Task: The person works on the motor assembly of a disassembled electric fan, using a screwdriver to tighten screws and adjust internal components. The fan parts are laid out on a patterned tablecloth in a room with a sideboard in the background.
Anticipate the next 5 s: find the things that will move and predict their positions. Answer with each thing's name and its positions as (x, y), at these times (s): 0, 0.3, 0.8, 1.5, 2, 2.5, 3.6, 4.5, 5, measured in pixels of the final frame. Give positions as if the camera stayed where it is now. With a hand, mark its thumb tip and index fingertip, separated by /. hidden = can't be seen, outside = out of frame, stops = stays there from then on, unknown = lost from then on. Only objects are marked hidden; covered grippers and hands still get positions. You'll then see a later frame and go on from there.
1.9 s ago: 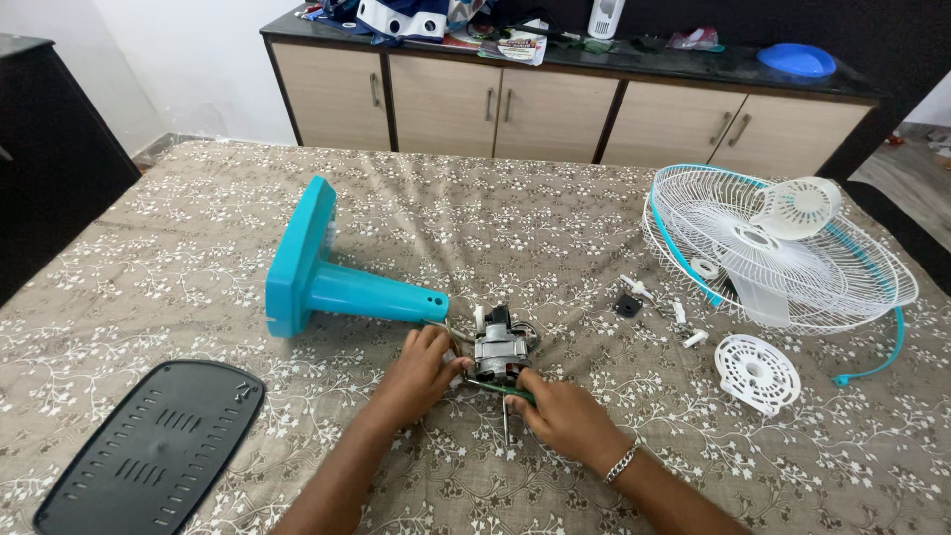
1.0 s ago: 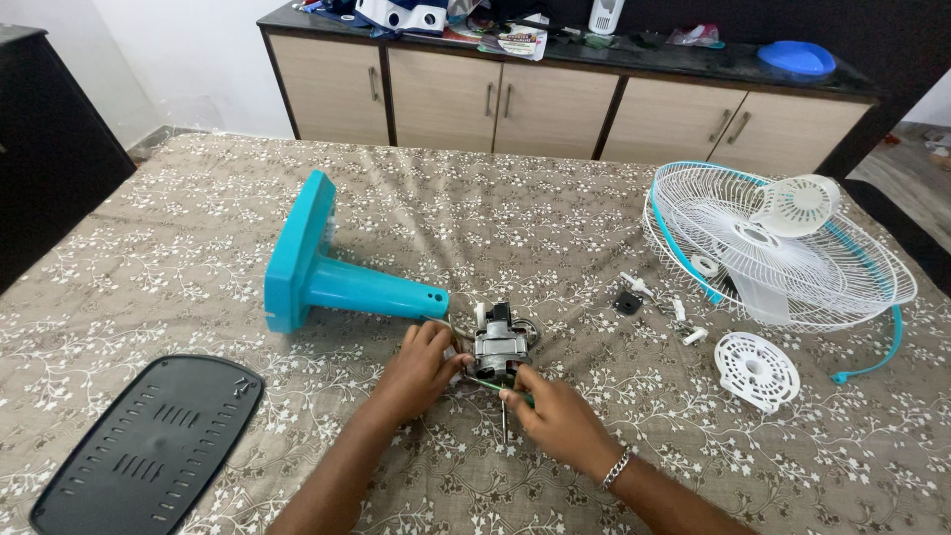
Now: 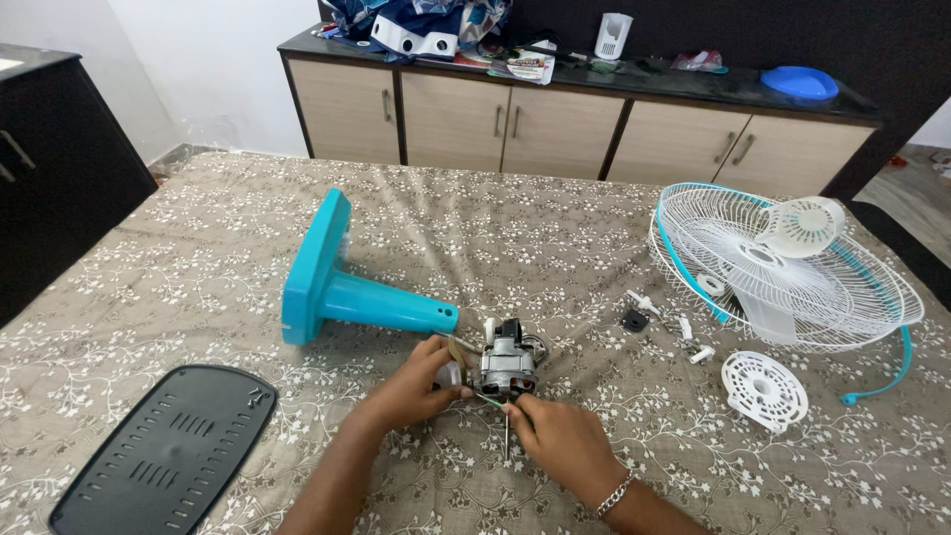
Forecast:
left hand: (471, 398)/(473, 363) (465, 406)/(474, 361) (469, 401)/(464, 380) (470, 403)/(466, 381) (469, 402)/(470, 383) (471, 404)/(468, 385) (468, 401)/(469, 384) (480, 408)/(476, 383) (473, 404)/(468, 389)
right hand: (508, 410)/(525, 427) (510, 407)/(528, 425) (514, 401)/(522, 423) (513, 400)/(523, 423) (509, 418)/(521, 419) (518, 413)/(522, 394) (516, 415)/(530, 403) (518, 412)/(534, 409) (518, 414)/(533, 414)

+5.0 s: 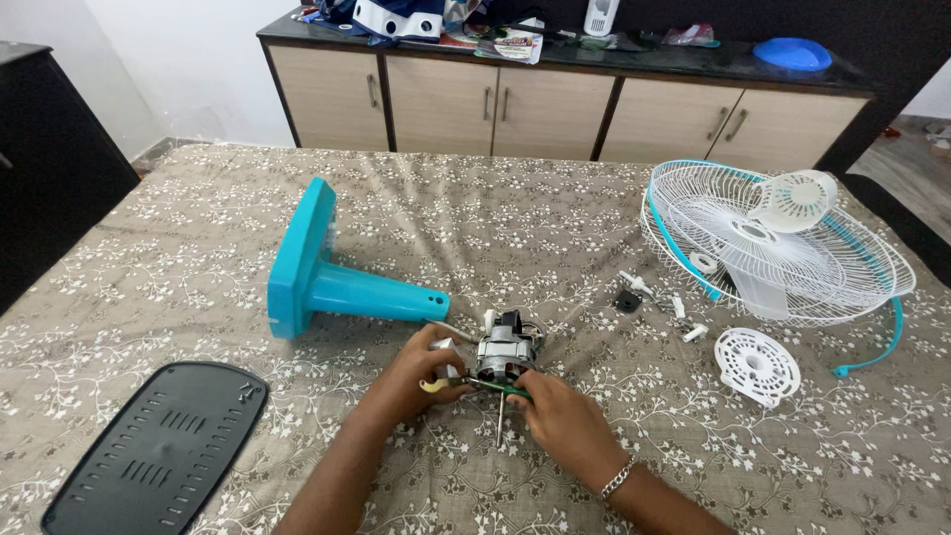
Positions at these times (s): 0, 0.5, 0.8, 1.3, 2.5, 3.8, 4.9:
green-handled screwdriver: (507, 389) (501, 371) (502, 374) (501, 377) stops
left hand: (466, 391)/(460, 376) (465, 382)/(451, 366) (464, 381)/(452, 365) (464, 381)/(457, 366) (456, 387)/(458, 354) (457, 387)/(453, 358) (456, 389)/(450, 363)
right hand: (512, 400)/(527, 398) (509, 379)/(521, 377) (511, 383)/(523, 376) (509, 384)/(522, 385) (504, 391)/(520, 380) stops

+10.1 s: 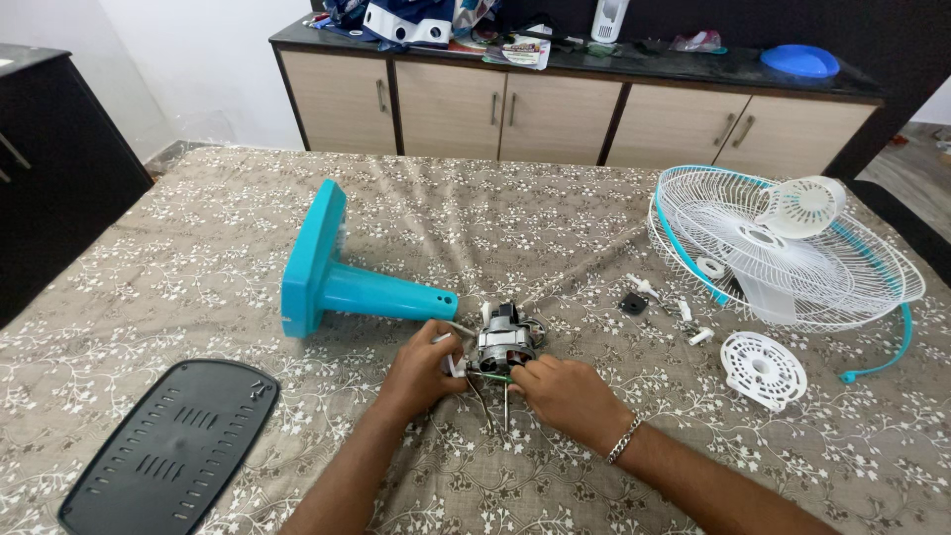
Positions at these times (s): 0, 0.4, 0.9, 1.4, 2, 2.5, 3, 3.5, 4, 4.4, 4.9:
right hand: (510, 395)/(524, 379) (509, 395)/(528, 387) (502, 390)/(521, 392) (498, 388)/(514, 399) (503, 394)/(521, 378) (506, 396)/(523, 382) (510, 397)/(528, 391) (499, 386)/(516, 381) (505, 397)/(515, 387) (525, 390)/(514, 382) (505, 399)/(524, 391)

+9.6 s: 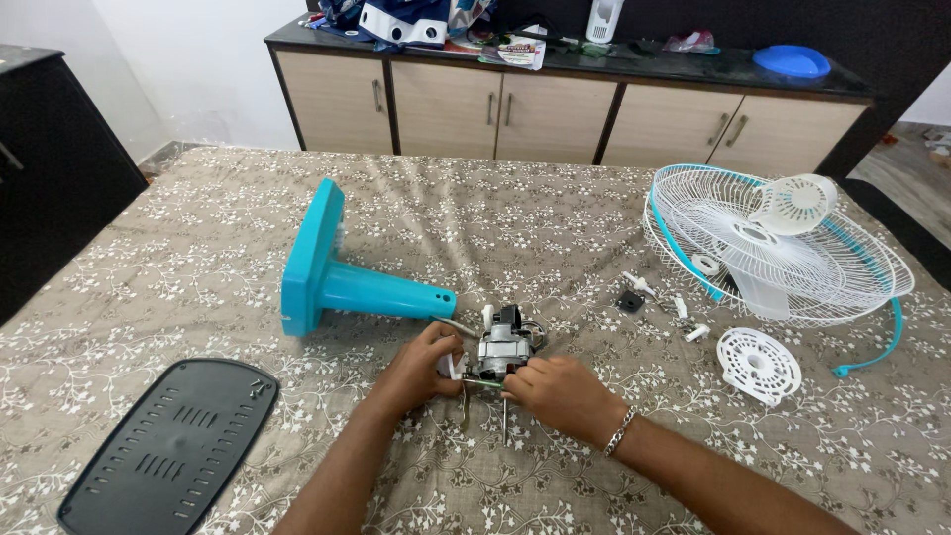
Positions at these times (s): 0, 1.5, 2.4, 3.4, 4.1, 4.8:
green-handled screwdriver: (493, 383) (538, 323) (686, 291) (545, 340) (563, 342) (569, 361)
left hand: (460, 391)/(455, 355) (467, 377)/(465, 354) (397, 348)/(427, 319) (462, 360)/(457, 348) (451, 372)/(461, 352) (453, 360)/(436, 324)
right hand: (507, 402)/(524, 390) (495, 360)/(531, 328) (681, 272)/(667, 291) (519, 359)/(531, 362) (546, 346)/(549, 362) (546, 350)/(554, 382)

